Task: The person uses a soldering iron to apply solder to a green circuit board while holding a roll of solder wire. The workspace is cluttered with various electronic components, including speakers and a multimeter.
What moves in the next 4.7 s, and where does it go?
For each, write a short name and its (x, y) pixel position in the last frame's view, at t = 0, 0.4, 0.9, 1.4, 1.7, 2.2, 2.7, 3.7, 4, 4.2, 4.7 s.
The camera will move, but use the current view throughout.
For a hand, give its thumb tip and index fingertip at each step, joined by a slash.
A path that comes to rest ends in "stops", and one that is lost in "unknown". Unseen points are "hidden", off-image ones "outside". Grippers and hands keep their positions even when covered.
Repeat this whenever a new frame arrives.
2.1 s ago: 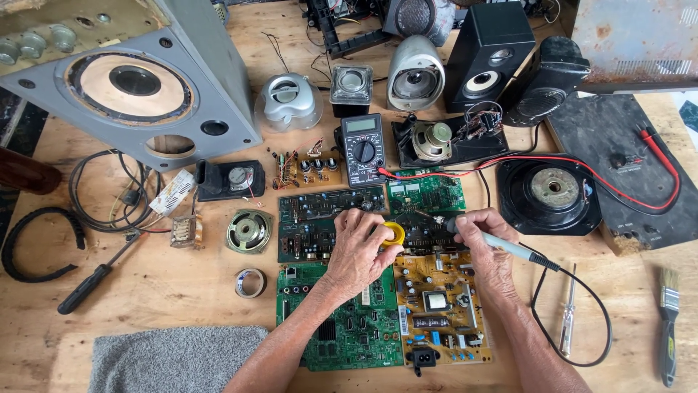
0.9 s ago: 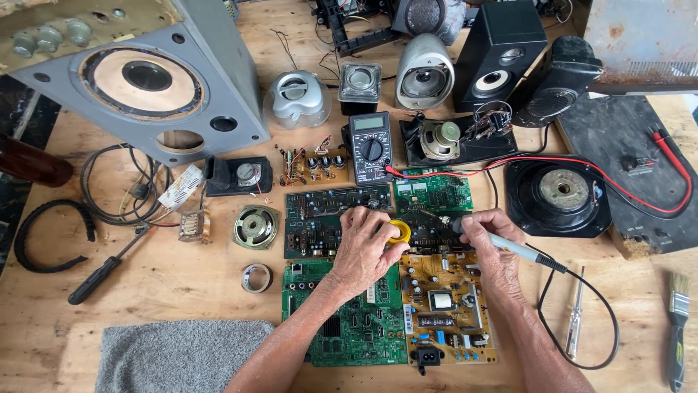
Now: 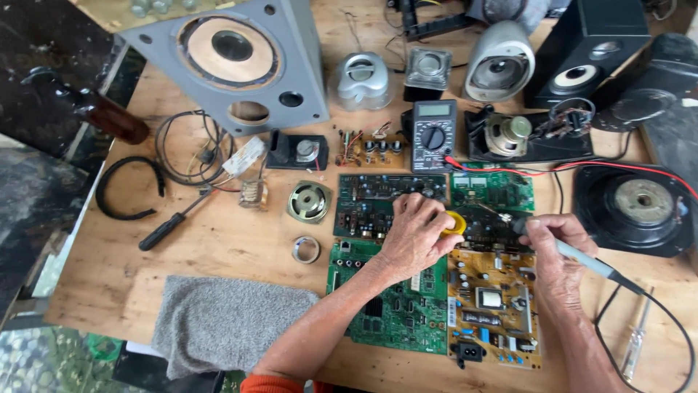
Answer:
grey soldering iron: (560, 247) (559, 246) (554, 245) (557, 248) (553, 248) (555, 247) (557, 248) (552, 196) (513, 199) (513, 199) (500, 205)
yellow solder wire spool: (454, 224) (453, 223) (452, 222) (453, 223) (452, 222) (453, 221) (453, 223) (384, 193) (383, 215) (392, 223) (397, 221)
left hand: (460, 236)/(446, 226) (459, 234)/(443, 226) (459, 234)/(444, 225) (455, 231)/(443, 226) (461, 235)/(443, 225) (460, 236)/(446, 225) (461, 234)/(446, 230) (394, 202)/(384, 201) (390, 223)/(381, 221) (398, 233)/(388, 230) (407, 232)/(395, 229)
right hand: (534, 221)/(535, 224) (537, 221)/(539, 223) (532, 221)/(533, 224) (533, 223)/(535, 227) (527, 223)/(528, 225) (529, 223)/(529, 226) (527, 222)/(529, 221) (529, 189)/(526, 180) (485, 192)/(484, 185) (485, 191)/(483, 186) (473, 200)/(474, 192)

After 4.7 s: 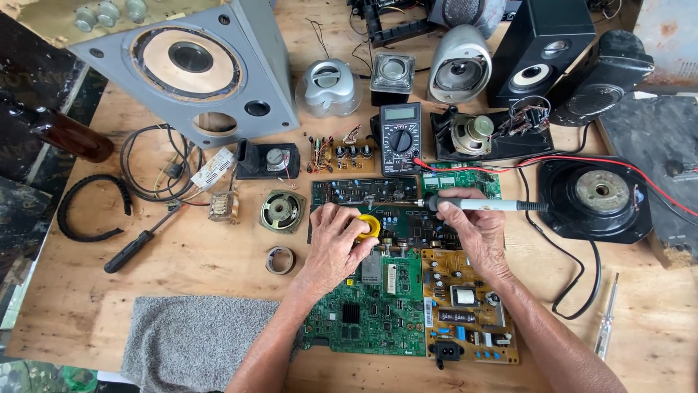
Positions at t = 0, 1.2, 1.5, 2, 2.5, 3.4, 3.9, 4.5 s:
left hand: (377, 237)/(365, 234) (371, 242)/(361, 238) (371, 240)/(361, 235) (368, 240)/(360, 232) (366, 240)/(360, 228) (362, 243)/(358, 232) stops

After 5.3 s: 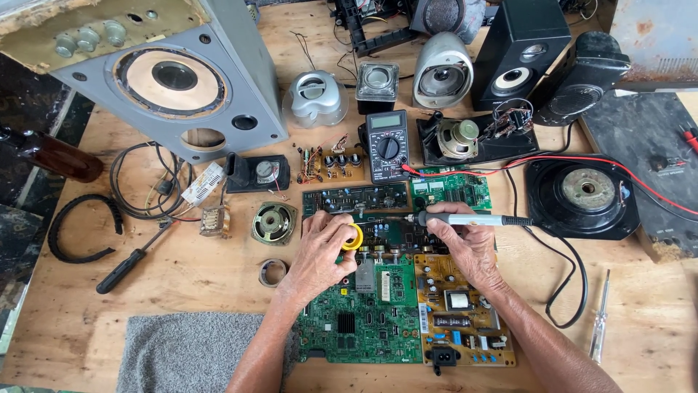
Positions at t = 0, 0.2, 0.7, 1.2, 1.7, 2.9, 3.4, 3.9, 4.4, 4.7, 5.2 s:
grey soldering iron: (453, 219) (451, 220) (452, 219) (452, 219) (452, 220) (449, 221) (451, 221) (444, 229) (437, 230) (429, 231) (427, 230)
yellow solder wire spool: (350, 237) (350, 237) (350, 235) (349, 234) (349, 234) (346, 234) (345, 235) (341, 251) stops
left hand: (348, 253)/(351, 240) (348, 253)/(351, 242) (346, 249)/(348, 241) (344, 247)/(346, 242) (345, 247)/(347, 243) (342, 247)/(344, 241) (337, 249)/(341, 243) (337, 264)/(339, 257) (342, 264)/(343, 255) stops
right hand: (429, 218)/(430, 208) (429, 219)/(429, 209) (429, 220)/(429, 209) (430, 219)/(430, 210) (429, 219)/(429, 209) (428, 222)/(428, 211) (427, 221)/(428, 210) (419, 229)/(420, 217) (414, 230)/(412, 221) (402, 233)/(406, 221) (402, 233)/(404, 222)

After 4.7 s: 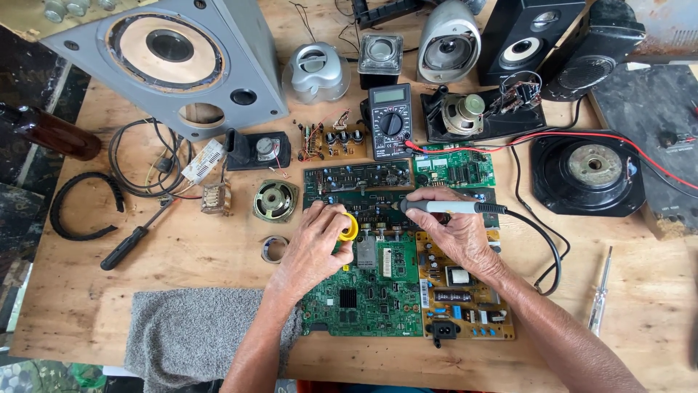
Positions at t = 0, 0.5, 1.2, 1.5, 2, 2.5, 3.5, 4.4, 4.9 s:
grey soldering iron: (432, 206) (430, 206) (425, 202) (426, 201) (426, 203) (426, 204) (416, 203) stops
yellow solder wire spool: (346, 227) (346, 227) (345, 226) (344, 226) (343, 226) (344, 226) (336, 226) (331, 226) (330, 227)
left hand: (343, 240)/(345, 231) (344, 240)/(344, 231) (343, 240)/(343, 230) (343, 240)/(343, 230) (342, 240)/(343, 231) (342, 240)/(342, 230) (335, 240)/(335, 230) (330, 240)/(330, 229) (328, 241)/(329, 230)
right hand: (405, 209)/(408, 197) (404, 209)/(407, 198) (401, 206)/(401, 193) (401, 206)/(402, 192) (402, 206)/(404, 192) (400, 208)/(401, 195) (393, 208)/(393, 195) (394, 204)/(390, 203) (387, 212)/(389, 198)

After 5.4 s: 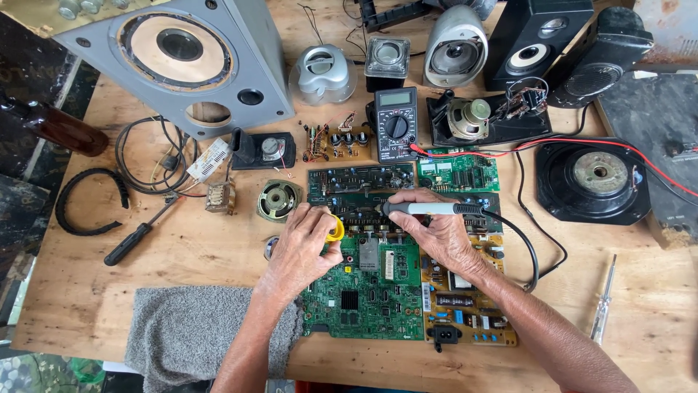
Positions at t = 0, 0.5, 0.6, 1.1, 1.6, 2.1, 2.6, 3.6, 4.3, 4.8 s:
grey soldering iron: (413, 209) (413, 209) (410, 209) (408, 208) (405, 209) (401, 209) (394, 209) (395, 210) (585, 205) (578, 231)
yellow solder wire spool: (333, 228) (331, 229) (329, 230) (330, 231) (329, 231) (323, 228) (320, 229) (320, 229) (347, 220) (410, 244)
left hand: (331, 242)/(331, 231) (327, 242)/(329, 232) (326, 243)/(327, 233) (327, 243)/(327, 234) (327, 242)/(327, 234) (319, 240)/(321, 231) (317, 242)/(319, 231) (315, 240)/(318, 230) (350, 233)/(346, 227) (412, 259)/(407, 251)
right hand: (398, 204)/(391, 196) (386, 215)/(389, 202) (387, 214)/(387, 206) (384, 213)/(384, 200) (381, 215)/(381, 200) (377, 213)/(377, 203) (371, 214)/(369, 201) (374, 213)/(373, 198) (554, 196)/(554, 184) (556, 218)/(554, 211)

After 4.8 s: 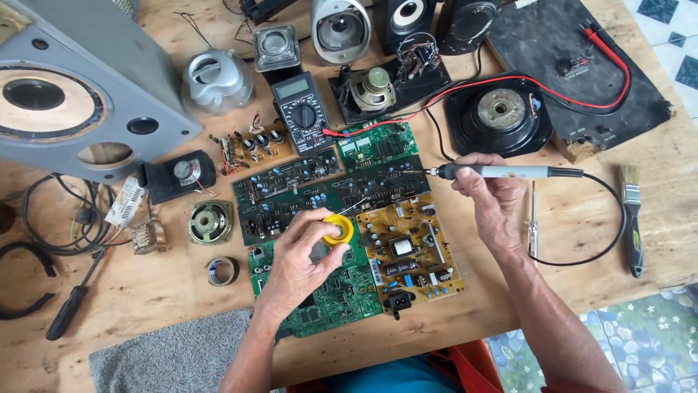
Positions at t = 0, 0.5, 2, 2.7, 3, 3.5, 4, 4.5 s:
grey soldering iron: (484, 171) (474, 169) (454, 165) stops
yellow solder wire spool: (337, 229) (367, 213) (366, 222) (365, 220) stops
left hand: (343, 243)/(335, 237) (371, 226)/(367, 217) (375, 234)/(363, 218) (374, 233)/(362, 213) (374, 232)/(363, 214) (373, 232)/(362, 214) (371, 229)/(361, 219) (367, 231)/(358, 220)
right hand: (463, 165)/(461, 158) (452, 162)/(451, 157) (432, 161)/(428, 164) (436, 163)/(431, 170) (435, 164)/(430, 172) (433, 165)/(429, 171) stops

